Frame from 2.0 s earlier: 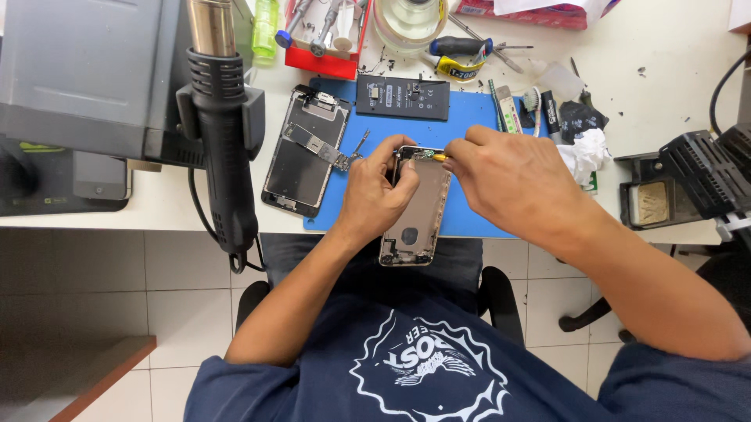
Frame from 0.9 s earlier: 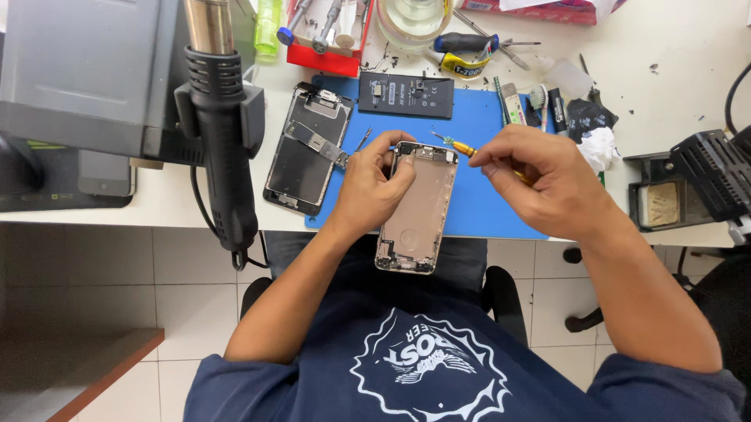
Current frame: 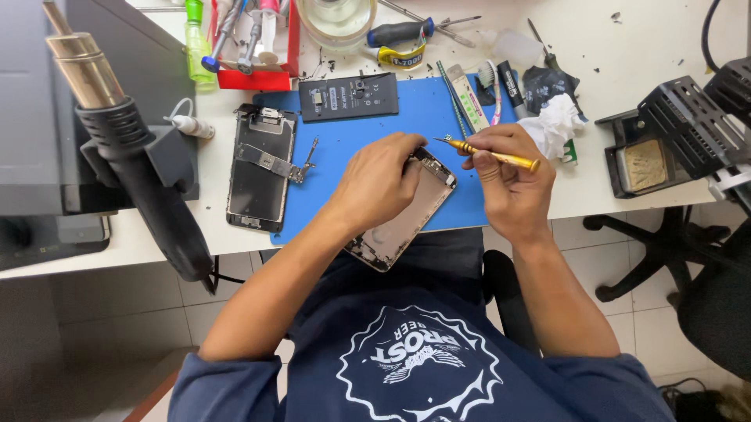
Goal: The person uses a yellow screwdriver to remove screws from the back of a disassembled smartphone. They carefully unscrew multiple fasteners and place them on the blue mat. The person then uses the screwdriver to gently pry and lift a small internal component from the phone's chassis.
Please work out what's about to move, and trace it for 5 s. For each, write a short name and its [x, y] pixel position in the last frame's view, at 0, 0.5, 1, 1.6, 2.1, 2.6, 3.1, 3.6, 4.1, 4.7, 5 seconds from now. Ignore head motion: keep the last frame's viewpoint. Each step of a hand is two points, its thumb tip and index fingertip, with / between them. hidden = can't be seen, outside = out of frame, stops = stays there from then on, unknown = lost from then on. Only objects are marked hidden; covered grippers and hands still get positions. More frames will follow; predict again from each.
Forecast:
yellow precision screwdriver: [488, 154] [472, 165] [476, 164] [473, 165] [453, 171] [455, 165] [445, 163] [480, 152] [474, 158] [474, 152] [467, 141]
left hand: [414, 161]/[424, 150] [415, 166]/[418, 153] [413, 170]/[417, 165] [411, 178]/[417, 164] [408, 175]/[419, 158] [405, 186]/[419, 162] [407, 188]/[420, 162] [416, 188]/[418, 163] [409, 190]/[420, 164] stops
right hand: [479, 148]/[470, 143] [463, 157]/[456, 150] [466, 157]/[456, 150] [465, 160]/[455, 151] [440, 171]/[435, 142] [446, 172]/[444, 137] [435, 171]/[437, 131] [476, 150]/[470, 140] [463, 163]/[524, 121] [463, 156]/[517, 116] [458, 144]/[504, 106]

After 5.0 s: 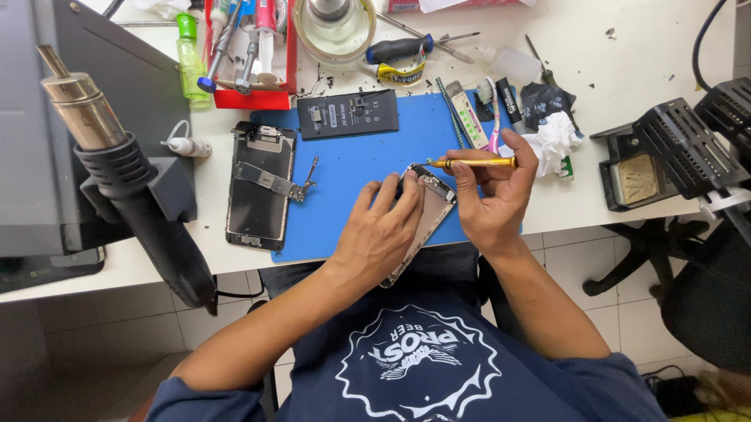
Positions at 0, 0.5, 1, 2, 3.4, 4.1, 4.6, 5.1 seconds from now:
yellow precision screwdriver: [469, 163] [468, 166] [466, 166] [444, 162] [435, 159] [439, 160] [456, 155] [465, 168]
right hand: [459, 165]/[505, 130] [459, 168]/[505, 134] [457, 168]/[501, 135] [433, 169]/[441, 138] [427, 167]/[424, 149] [436, 158]/[446, 166] [455, 155]/[459, 154] [463, 168]/[461, 170]

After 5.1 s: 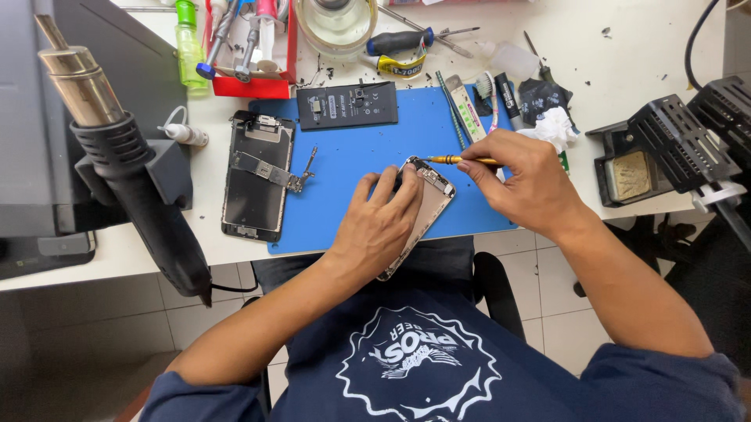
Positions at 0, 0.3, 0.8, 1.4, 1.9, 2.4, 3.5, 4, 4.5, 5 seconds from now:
yellow precision screwdriver: [465, 159] [464, 160] [453, 156] [435, 155] [430, 153] [427, 153] hidden hidden hidden [426, 154]
right hand: [463, 160]/[461, 161] [463, 159]/[459, 163] [446, 157]/[451, 155] [426, 155]/[440, 158] [420, 152]/[436, 153] [419, 154]/[419, 150] [421, 154]/[416, 149] [421, 152]/[409, 142] [427, 152]/[392, 144] [425, 160]/[404, 145]

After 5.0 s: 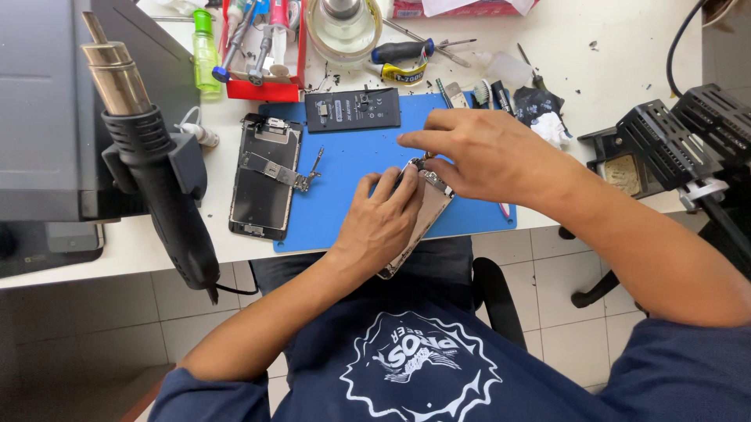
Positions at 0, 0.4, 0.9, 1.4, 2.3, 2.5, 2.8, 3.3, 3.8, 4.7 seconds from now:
yellow precision screwdriver: [428, 154] [430, 152] [413, 143] [417, 139] [409, 127] [398, 130] [390, 132] [415, 129] [422, 126] [426, 126]
right hand: [428, 160]/[408, 146] [430, 152]/[413, 141] [409, 145]/[394, 130] [408, 142]/[395, 125] [397, 127]/[385, 109] [388, 130]/[376, 111] [379, 132]/[366, 115] [402, 129]/[390, 109] [410, 128]/[402, 107] [412, 128]/[407, 106]

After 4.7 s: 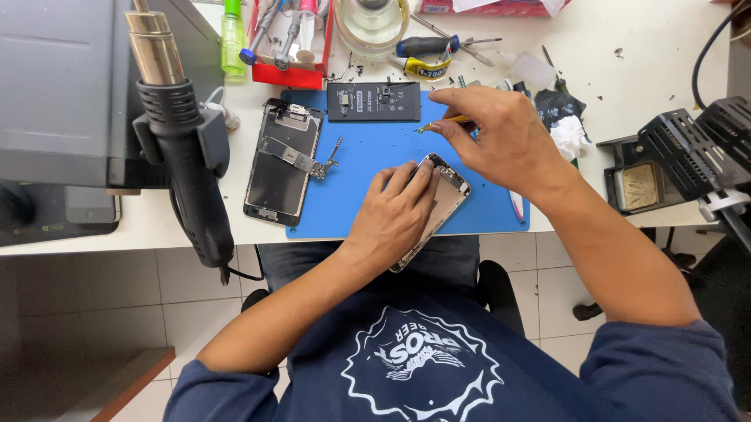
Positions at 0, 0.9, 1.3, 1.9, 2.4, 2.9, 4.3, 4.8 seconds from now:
yellow precision screwdriver: [448, 122] [501, 156] [501, 154] [502, 162] [501, 167] [501, 168] [517, 155] [524, 151]
left hand: [432, 197]/[437, 172] [424, 190]/[419, 180] [401, 176]/[406, 172] [428, 149]/[445, 155] [433, 146]/[444, 162] [432, 151]/[441, 166] [439, 161]/[441, 182] [424, 150]/[445, 170]
right hand: [434, 123]/[430, 101] [499, 158]/[507, 131] [495, 156]/[505, 131] [499, 165]/[516, 138] [498, 172]/[515, 145] [496, 171]/[512, 146] [499, 158]/[559, 101] [513, 148]/[564, 104]

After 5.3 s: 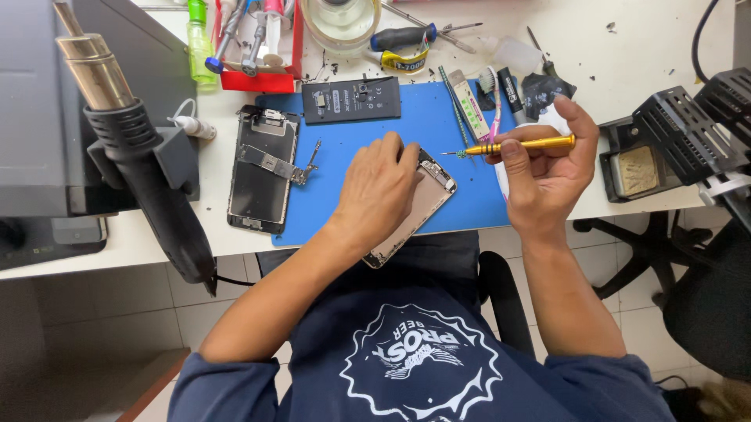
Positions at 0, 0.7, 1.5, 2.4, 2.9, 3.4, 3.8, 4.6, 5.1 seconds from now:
yellow precision screwdriver: [513, 147] [553, 133] [486, 145] [485, 151] [481, 155] [478, 155] [474, 159] [455, 168] [451, 168]
rose gold phone chassis: [402, 207] [448, 182] [441, 183] [441, 187] stops
left hand: [417, 171]/[405, 170] [421, 149]/[426, 129] [407, 163]/[417, 146] [407, 165]/[418, 150] [406, 166]/[420, 150] [410, 170]/[423, 152] [405, 170]/[421, 148] stops
right hand: [507, 141]/[554, 103] [556, 123]/[602, 88] [492, 137]/[537, 105] [487, 144]/[532, 112] [483, 149]/[530, 116] [477, 148]/[526, 116] [470, 155]/[519, 123] [447, 165]/[485, 133] [443, 171]/[476, 138]

